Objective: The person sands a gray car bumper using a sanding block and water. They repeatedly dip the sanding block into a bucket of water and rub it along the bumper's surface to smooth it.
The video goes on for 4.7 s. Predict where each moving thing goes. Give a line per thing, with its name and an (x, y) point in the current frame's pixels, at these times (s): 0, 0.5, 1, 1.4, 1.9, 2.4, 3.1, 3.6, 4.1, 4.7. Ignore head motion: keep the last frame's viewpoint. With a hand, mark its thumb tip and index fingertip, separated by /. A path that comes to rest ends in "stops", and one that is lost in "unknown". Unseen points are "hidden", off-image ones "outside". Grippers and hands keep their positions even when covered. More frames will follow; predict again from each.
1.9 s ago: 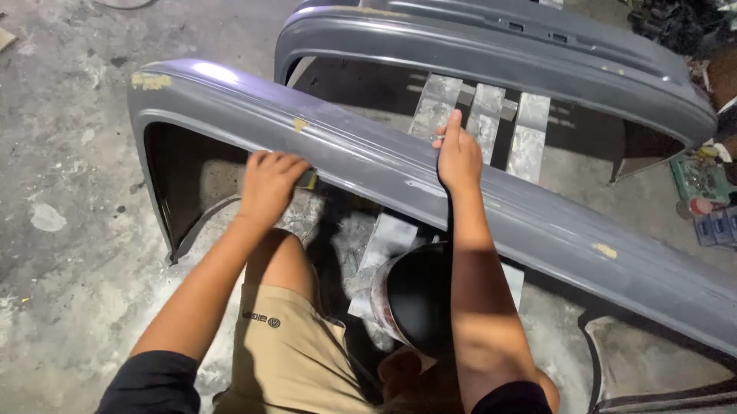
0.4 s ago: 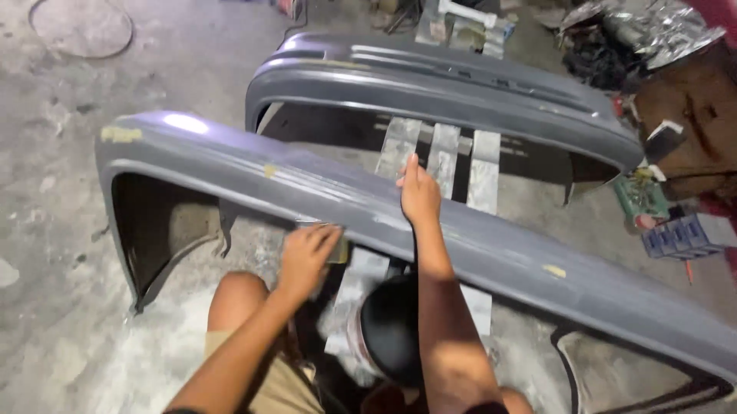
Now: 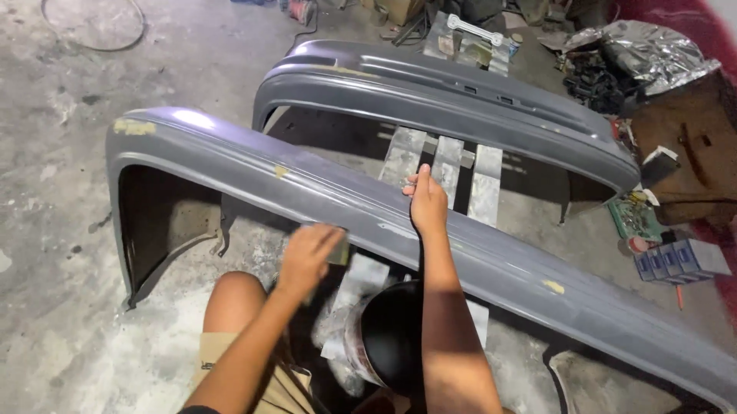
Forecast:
yellow sanding block with dark sandpaper: (334, 246) (288, 229) (306, 241) (348, 239) (354, 227) (302, 192) (370, 226) (314, 205) (285, 191) (354, 225)
left hand: (325, 250)/(341, 231) (284, 224)/(295, 214) (298, 256)/(309, 228) (359, 261)/(366, 236) (365, 248)/(372, 224) (313, 208)/(313, 190) (371, 247)/(384, 225) (317, 221)/(329, 201) (298, 214)/(299, 187) (361, 253)/(374, 224)
right hand: (427, 167)/(408, 182) (422, 163)/(404, 179) (421, 167)/(405, 183) (420, 166)/(404, 183) (418, 166)/(402, 184) (421, 166)/(404, 183) (420, 170)/(404, 185) (421, 168)/(406, 185) (414, 166)/(402, 185) (411, 169)/(400, 191)

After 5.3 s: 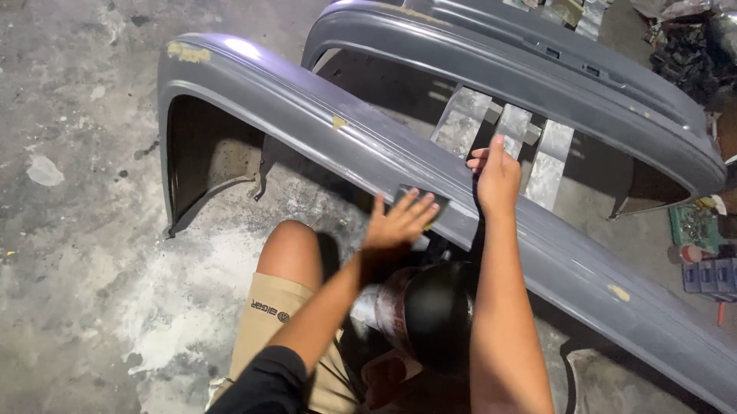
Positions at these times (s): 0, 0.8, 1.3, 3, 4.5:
yellow sanding block with dark sandpaper: (421, 205) (404, 187) (426, 194) (430, 192) (341, 142)
left hand: (422, 224)/(440, 208) (413, 211)/(432, 185) (421, 217)/(446, 198) (424, 208)/(443, 193) (362, 176)/(368, 147)

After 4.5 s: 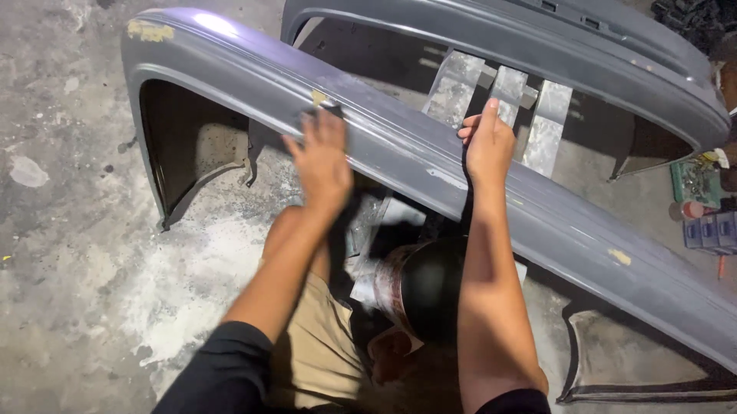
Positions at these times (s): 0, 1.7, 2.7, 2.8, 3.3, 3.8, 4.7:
yellow sanding block with dark sandpaper: (324, 120) (371, 157) (413, 196) (366, 174) (237, 187) (238, 173) (289, 138)
left hand: (348, 155)/(353, 123) (377, 173)/(376, 145) (409, 220)/(415, 194) (365, 195)/(372, 171) (234, 208)/(238, 182) (234, 191)/(241, 164) (293, 151)/(302, 134)
right hand: (496, 103)/(464, 125) (503, 104)/(469, 123) (495, 105)/(470, 122) (464, 118)/(461, 119) (370, 176)/(393, 107) (290, 130)/(310, 61) (406, 187)/(454, 121)

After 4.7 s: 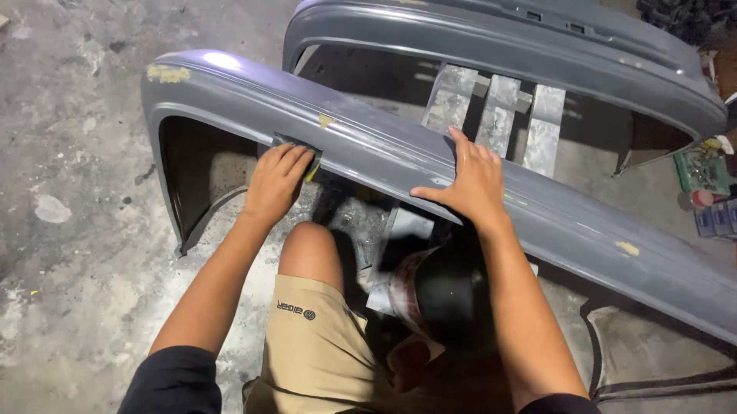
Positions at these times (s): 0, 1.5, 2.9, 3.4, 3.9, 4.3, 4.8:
yellow sanding block with dark sandpaper: (299, 158) (405, 204) (414, 211) (313, 166) (318, 169) (377, 193) (293, 160)
left hand: (304, 170)/(310, 153) (403, 202)/(410, 199) (412, 202)/(420, 198) (319, 159)/(326, 159) (324, 164)/(331, 161) (375, 186)/(383, 186) (299, 155)/(306, 153)
right hand: (412, 196)/(452, 130) (437, 157)/(457, 129) (442, 150)/(460, 125) (434, 150)/(457, 126) (439, 151)/(457, 128) (433, 150)/(455, 129) (443, 148)/(457, 129)

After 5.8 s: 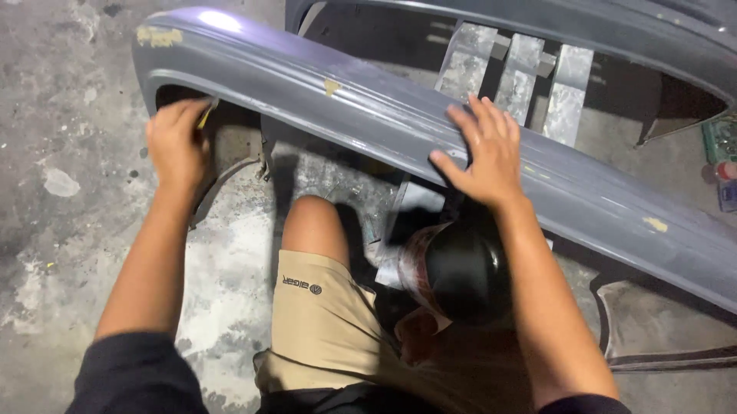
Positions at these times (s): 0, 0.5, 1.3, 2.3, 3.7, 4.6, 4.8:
yellow sanding block with dark sandpaper: (205, 113) (227, 172) (247, 165) (489, 256) (455, 271) (552, 212) (549, 209)
left hand: (209, 123)/(216, 108) (231, 173)/(235, 158) (253, 164)/(257, 152) (494, 260)/(483, 260) (465, 195)/(513, 190) (464, 176)/(473, 93) (463, 175)/(463, 96)
right hand: (427, 160)/(446, 113) (388, 187)/(384, 155) (306, 154)/(299, 119) (466, 284)/(490, 229) (462, 287)/(450, 262) (543, 213)/(557, 212) (536, 210)/(551, 209)

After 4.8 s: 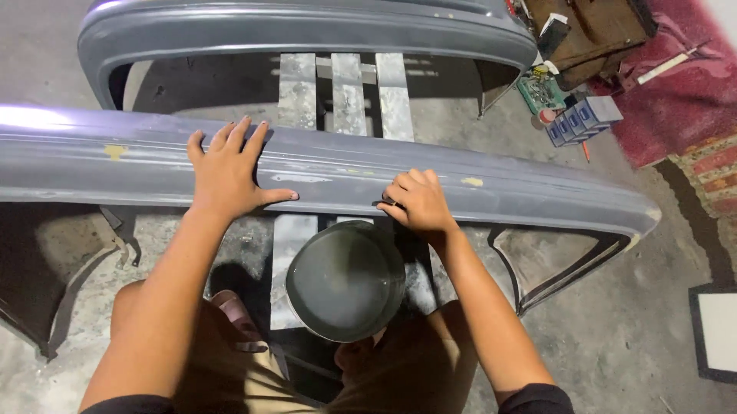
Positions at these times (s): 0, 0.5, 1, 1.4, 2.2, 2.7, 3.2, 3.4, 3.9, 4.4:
yellow sanding block with dark sandpaper: (388, 201) (392, 206) (354, 199) (373, 199) (345, 194) (401, 201) (280, 191) (351, 196) (274, 189) (371, 197)
left hand: (295, 198)/(264, 126) (296, 200)/(269, 136) (296, 198)/(270, 139) (298, 198)/(272, 141) (291, 183)/(272, 139) (276, 176)/(275, 145) (269, 169)/(271, 135) (264, 150)/(273, 139) (248, 131)/(263, 124) (263, 144)/(259, 123)
right hand: (378, 206)/(390, 201) (383, 198)/(395, 203) (344, 206)/(358, 181) (357, 204)/(375, 176) (328, 204)/(334, 172) (387, 207)/(394, 179) (274, 204)/(263, 157) (332, 208)/(341, 165) (261, 202)/(254, 149) (355, 208)/(368, 166)

